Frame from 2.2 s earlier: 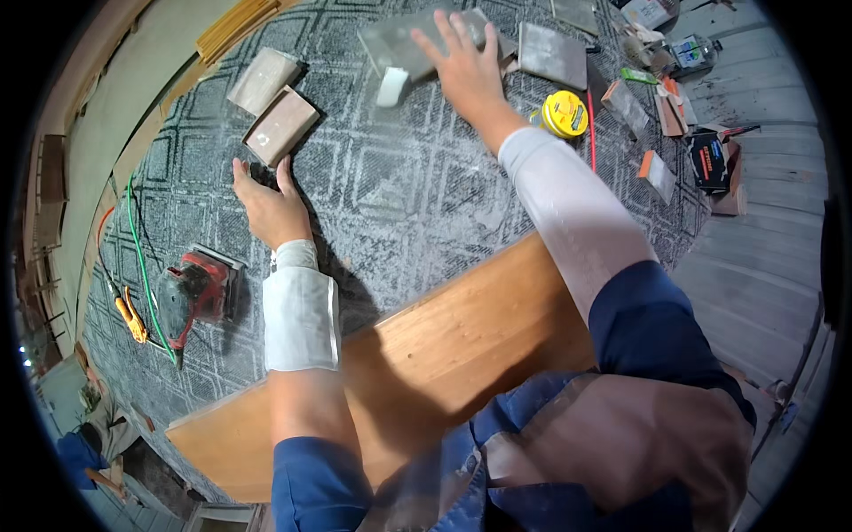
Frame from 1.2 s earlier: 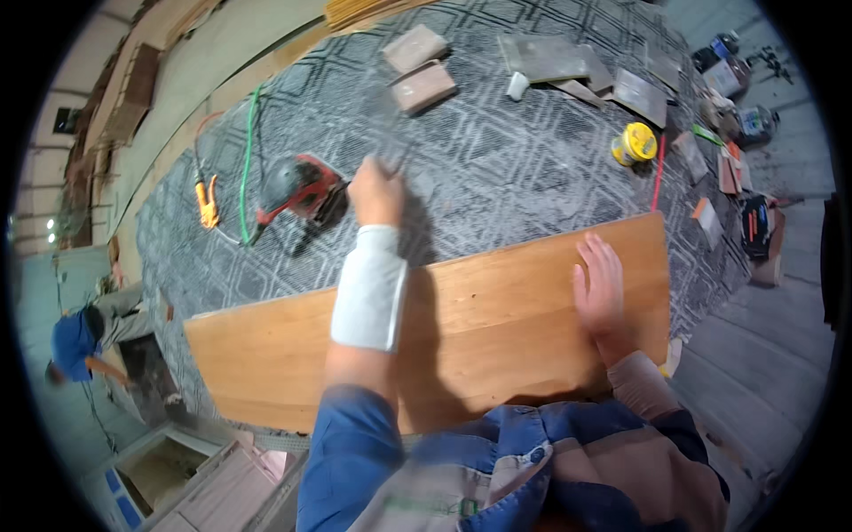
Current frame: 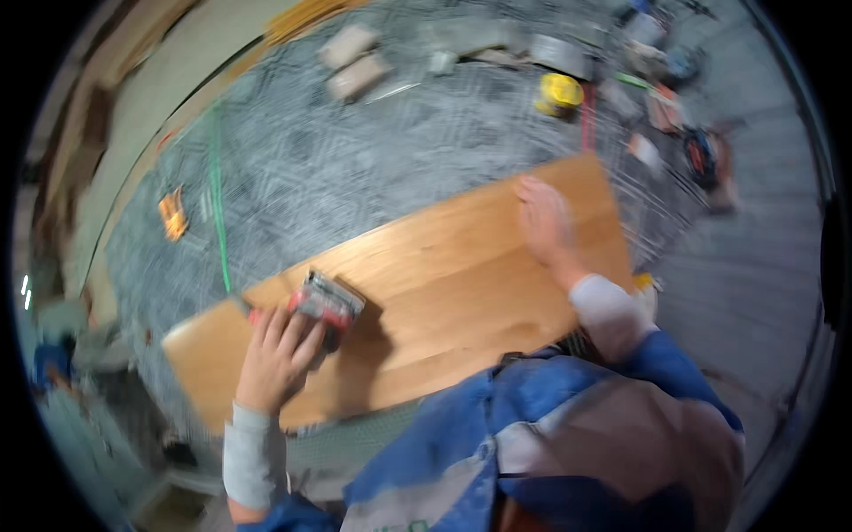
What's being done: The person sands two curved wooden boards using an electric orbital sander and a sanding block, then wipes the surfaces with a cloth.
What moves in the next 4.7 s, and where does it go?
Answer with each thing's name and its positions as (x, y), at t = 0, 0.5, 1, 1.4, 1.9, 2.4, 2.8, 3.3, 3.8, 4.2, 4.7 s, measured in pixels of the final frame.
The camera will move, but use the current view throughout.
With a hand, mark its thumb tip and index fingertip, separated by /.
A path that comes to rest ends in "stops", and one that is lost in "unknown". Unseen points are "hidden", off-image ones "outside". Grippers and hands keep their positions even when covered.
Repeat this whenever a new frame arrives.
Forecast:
red and grey orbital sander with green hose: (319, 313) (221, 236) stops
glossy curved wooden board: (406, 293) (434, 295) (396, 307) (350, 287) (346, 275) (326, 252) (301, 237) (321, 216) (321, 216) (321, 216) (319, 223)
curved wooden board with a knot: hidden hidden hidden (414, 358) (414, 358) (414, 358) (414, 358) (411, 330) (433, 340) (425, 349) (394, 358)
left hand: (304, 352)/(319, 323) (280, 389)/(254, 395) (300, 398)/(307, 405) (262, 379)/(274, 384) (248, 389)/(270, 393) (224, 371)/(246, 372) (212, 373)/(224, 366) (204, 408)/(209, 413) (244, 443)/(241, 448) (234, 424)/(238, 440) (251, 349)/(213, 362)
right hand: (527, 206)/(523, 190) (600, 216)/(611, 206) (578, 207)/(599, 204) (531, 187)/(559, 180) (530, 150)/(562, 153) (502, 124)/(529, 127) (374, 162)/(381, 147) (577, 214)/(596, 204) (624, 205)/(644, 211) (631, 229)/(648, 235) (434, 256)/(417, 223)

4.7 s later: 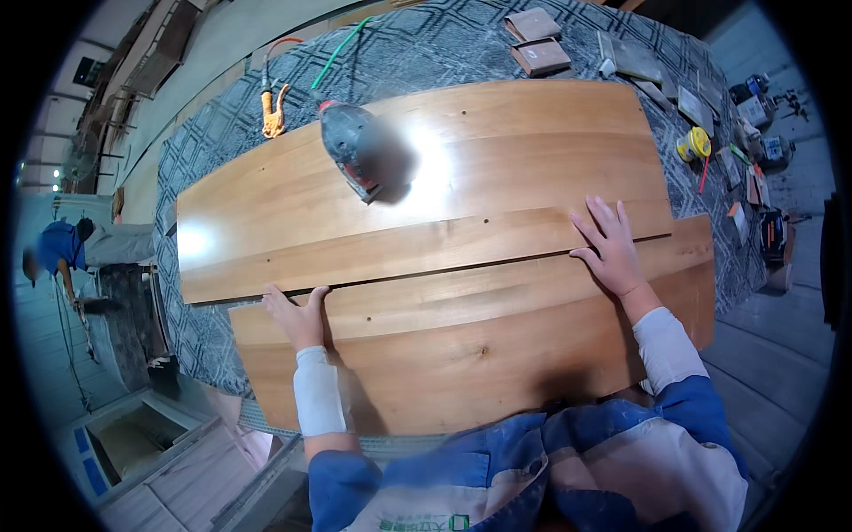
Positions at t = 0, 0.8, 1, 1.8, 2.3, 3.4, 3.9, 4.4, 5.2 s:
red and grey orbital sander with green hose: (359, 150) (359, 150) (359, 150) (359, 150) (359, 150) (371, 136) (429, 338) (578, 366) (394, 389)
glossy curved wooden board: (433, 182) (396, 193) (396, 193) (396, 193) (386, 197) (414, 180) (403, 171) (388, 132) (388, 132)
orange air blow gun: (273, 113) (273, 113) (273, 113) (280, 91) (270, 87) (255, 92) stops
left hand: (324, 286)/(267, 286) (280, 226)/(258, 222) (268, 254)/(248, 270) (232, 300)/(242, 293) (245, 289)/(253, 280) (264, 245)/(248, 249) (271, 245)/(257, 243) (468, 425)/(458, 410) (393, 412)/(377, 392)
right hand: (576, 250)/(576, 212) (404, 64)/(400, 56) (285, 102)/(294, 92) (269, 112)/(303, 97) (263, 109)/(290, 94) (382, 112)/(340, 130) (444, 367)/(419, 301) (578, 394)/(597, 344) (395, 426)/(373, 387)

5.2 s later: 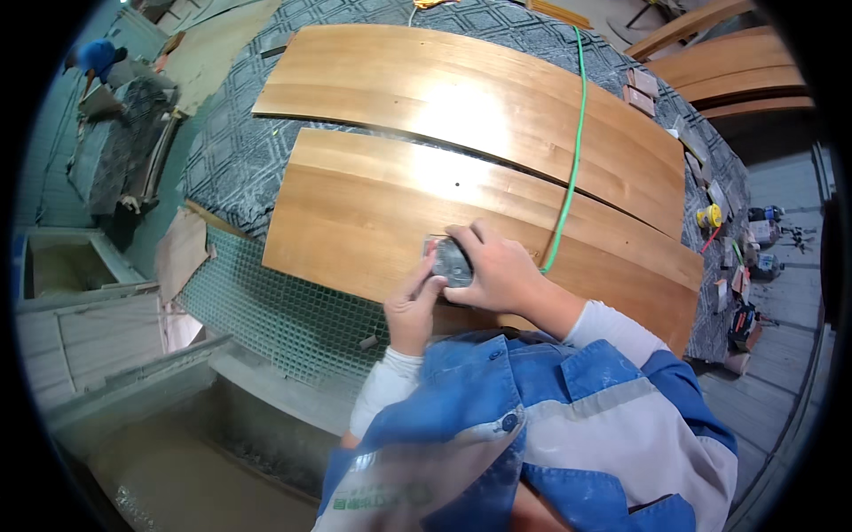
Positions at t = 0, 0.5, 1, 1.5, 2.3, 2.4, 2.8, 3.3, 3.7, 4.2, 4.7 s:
red and grey orbital sander with green hose: (450, 262) (470, 251) (321, 170) (356, 165) (309, 202) (352, 239) (309, 213) (322, 269) (298, 283) (312, 232) (302, 269)
left hand: (442, 281)/(434, 257) (448, 275)/(430, 218) (344, 175)/(306, 157) (343, 159)/(303, 141) (294, 192)/(295, 185) (326, 210)/(304, 200) (292, 207)/(286, 200) (307, 253)/(288, 246) (314, 269)/(279, 276) (316, 223)/(276, 216) (307, 250)/(277, 258)
right hand: (452, 286)/(455, 235) (450, 257)/(439, 205) (309, 175)/(306, 138) (316, 167)/(312, 128) (288, 201)/(281, 165) (308, 230)/(297, 188) (283, 217)/(272, 181) (291, 271)/(267, 229) (282, 284)/(252, 258) (290, 237)/(264, 207) (280, 263)/(251, 245)

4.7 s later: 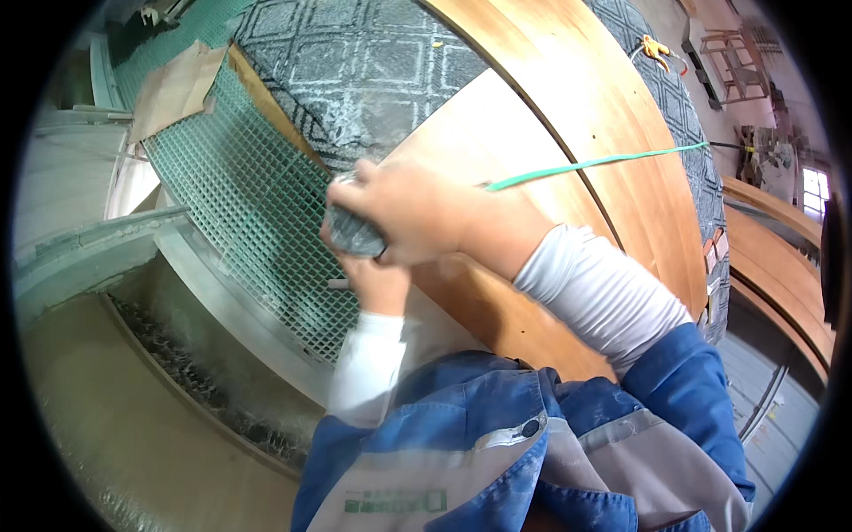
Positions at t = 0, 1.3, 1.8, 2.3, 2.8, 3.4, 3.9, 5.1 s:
red and grey orbital sander with green hose: (355, 222) (611, 335) (615, 332) (583, 239) (604, 261) (507, 117) (640, 325) (616, 319)
glossy curved wooden board: (610, 120) (605, 175) (589, 164) (588, 152) stops
left hand: (404, 228)/(349, 212) (613, 244)/(634, 217) (618, 257)/(634, 236) (550, 272)/(572, 217) (586, 266)/(593, 223) (523, 153)/(498, 107) (619, 331)/(644, 308) (593, 323)/(615, 293)
right hand: (383, 250)/(348, 200) (594, 365)/(624, 326) (599, 363)/(629, 322) (579, 262)/(604, 219) (591, 272)/(616, 234) (526, 156)/(541, 110) (632, 344)/(656, 318) (606, 338)/(631, 302)

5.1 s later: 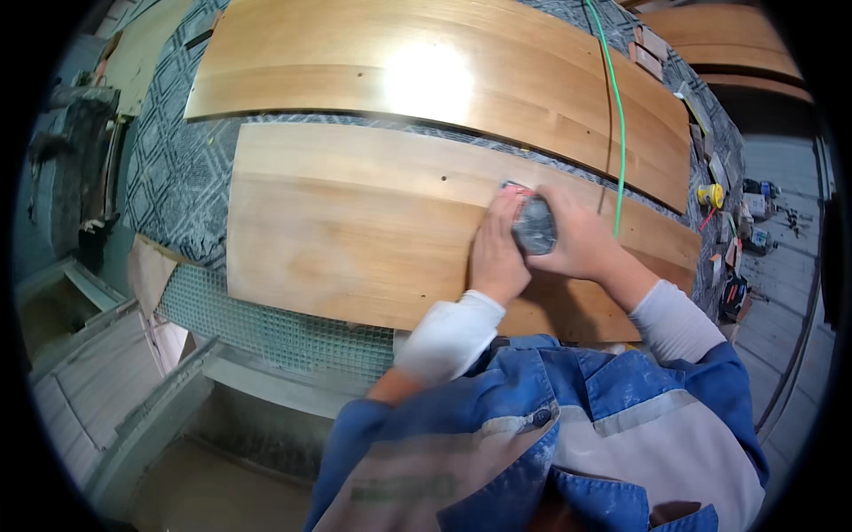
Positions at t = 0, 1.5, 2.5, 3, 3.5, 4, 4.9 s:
red and grey orbital sander with green hose: (531, 221) (292, 294) (354, 312) (469, 320) (562, 297) (524, 238) (553, 186)
left hand: (518, 239)/(511, 194) (295, 286)/(292, 264) (401, 305)/(359, 283) (477, 310)/(453, 285) (548, 306)/(551, 269) (534, 248)/(511, 210) (565, 196)/(539, 160)
right hand: (526, 251)/(530, 191) (306, 314)/(277, 275) (380, 332)/(351, 297) (474, 340)/(463, 302) (557, 325)/(560, 272) (534, 270)/(533, 217) (563, 215)/(567, 167)

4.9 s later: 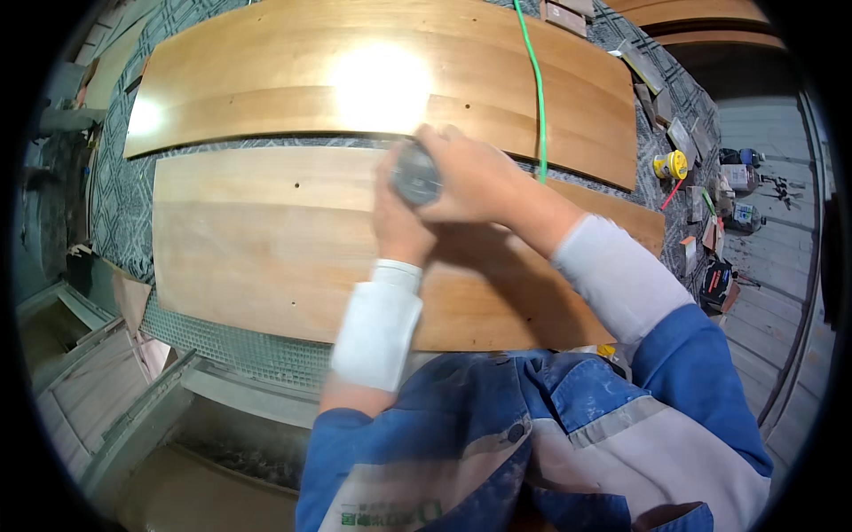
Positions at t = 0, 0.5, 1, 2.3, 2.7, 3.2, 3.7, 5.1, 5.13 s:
red and grey orbital sander with green hose: (415, 174) (558, 209) (548, 205) (669, 224) (668, 240) (546, 192) (600, 204) (627, 221) (637, 220)
left hand: (440, 184)/(402, 148) (528, 239)/(531, 195) (346, 239)/(319, 216) (554, 238)/(554, 217) (423, 149)/(408, 160) (467, 169)/(455, 142) (497, 168)/(490, 163) (484, 166)/(473, 162) (481, 166)/(473, 162)
right hand: (423, 205)/(425, 150) (551, 236)/(569, 186) (542, 233)/(560, 182) (671, 266)/(696, 234) (674, 246)/(681, 252) (533, 217)/(573, 184) (592, 213)/(621, 202) (623, 231)/(646, 221) (629, 229)/(651, 222)

